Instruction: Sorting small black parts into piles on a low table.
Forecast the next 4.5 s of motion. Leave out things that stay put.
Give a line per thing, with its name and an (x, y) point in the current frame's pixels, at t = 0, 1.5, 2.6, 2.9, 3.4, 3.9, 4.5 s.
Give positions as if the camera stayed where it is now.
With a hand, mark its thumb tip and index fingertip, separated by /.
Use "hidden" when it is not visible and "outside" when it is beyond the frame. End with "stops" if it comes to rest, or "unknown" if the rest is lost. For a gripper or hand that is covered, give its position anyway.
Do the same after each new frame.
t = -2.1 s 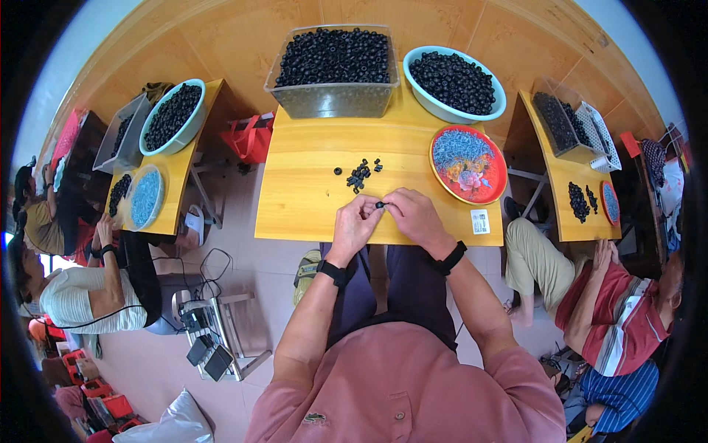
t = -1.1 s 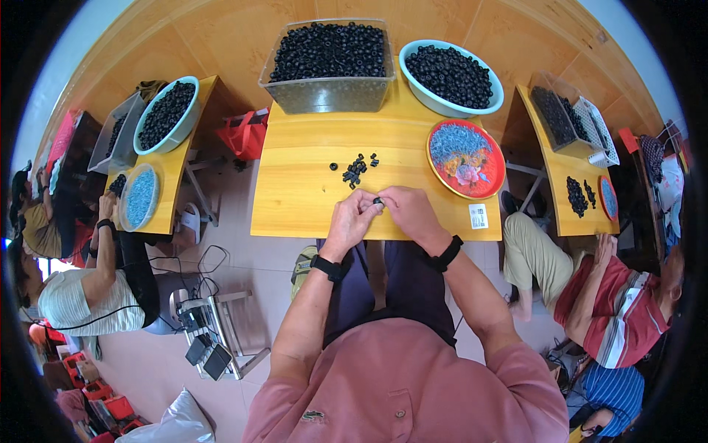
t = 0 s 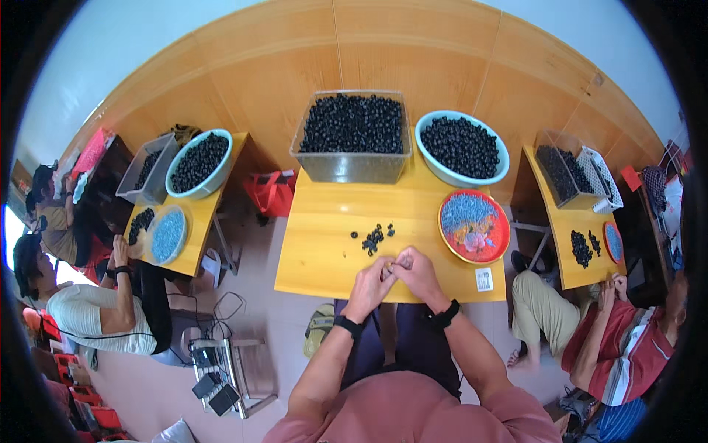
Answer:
small black plastic wheel: (354, 235) (354, 235) (393, 264) stops
right hand: (394, 265)/(399, 261) (449, 166)/(449, 158) (394, 266)/(394, 255) (395, 273)/(395, 262) (485, 240)/(482, 239) (477, 230)/(477, 230) (471, 239)/(470, 237)

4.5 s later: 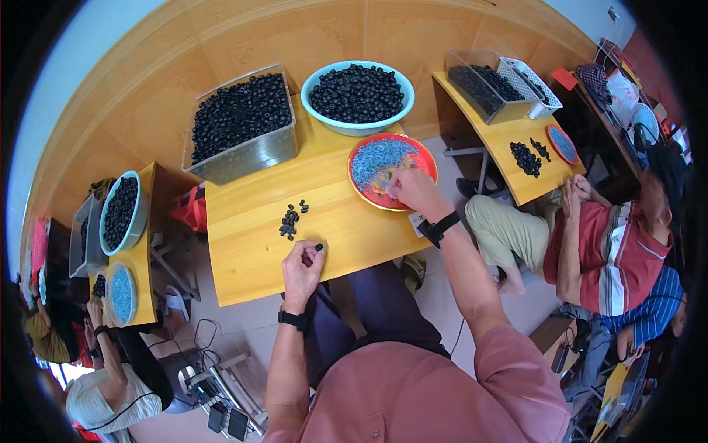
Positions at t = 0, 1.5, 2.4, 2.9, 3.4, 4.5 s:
right hand: (397, 187)/(396, 185) (404, 177)/(400, 175) (320, 246)/(320, 242) (321, 246)/(319, 240) (323, 237)/(323, 232) (326, 240)/(324, 237)

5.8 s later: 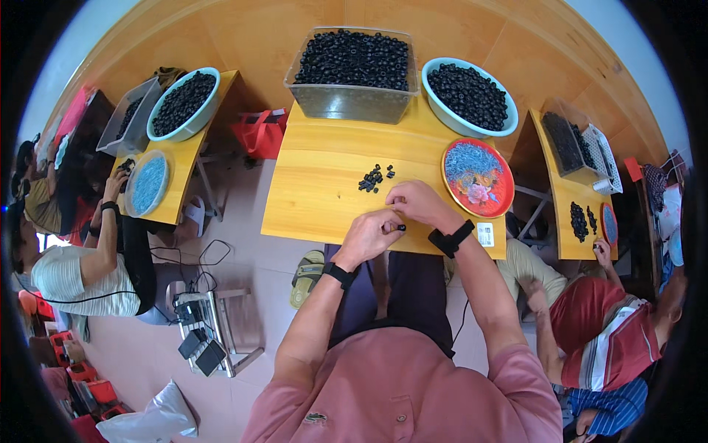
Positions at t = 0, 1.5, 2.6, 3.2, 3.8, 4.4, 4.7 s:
small black plastic wheel: (402, 227) (393, 213) stops
left hand: (400, 232)/(398, 225) (393, 219)/(390, 214) (392, 218)/(389, 212) (392, 218)/(389, 213) (390, 214)/(388, 212) (395, 221)/(389, 213) (395, 222)/(392, 210)
right hand: (395, 204)/(391, 201) (407, 215)/(405, 209) (402, 217)/(401, 210) (402, 213)/(401, 210) (397, 215)/(396, 213) stops

